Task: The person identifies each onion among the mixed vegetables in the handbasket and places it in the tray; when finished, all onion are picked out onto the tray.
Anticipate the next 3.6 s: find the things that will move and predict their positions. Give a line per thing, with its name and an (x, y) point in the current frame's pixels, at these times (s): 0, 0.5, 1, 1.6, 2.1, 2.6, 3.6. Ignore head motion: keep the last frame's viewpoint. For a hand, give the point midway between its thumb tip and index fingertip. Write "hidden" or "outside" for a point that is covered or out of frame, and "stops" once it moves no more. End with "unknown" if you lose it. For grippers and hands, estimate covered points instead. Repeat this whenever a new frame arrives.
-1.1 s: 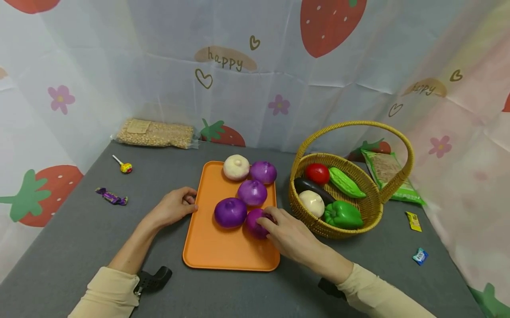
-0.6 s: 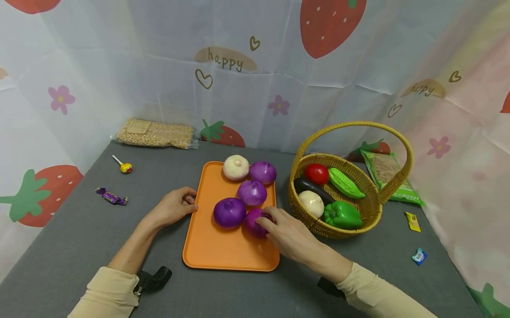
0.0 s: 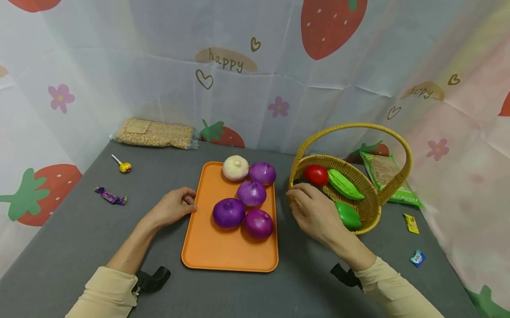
white onion: (309, 203) (308, 202) (309, 202) (312, 199) (303, 196) (284, 237) hidden
right hand: (283, 198) (298, 194) (301, 196) (304, 195) (295, 195) (274, 234) unknown

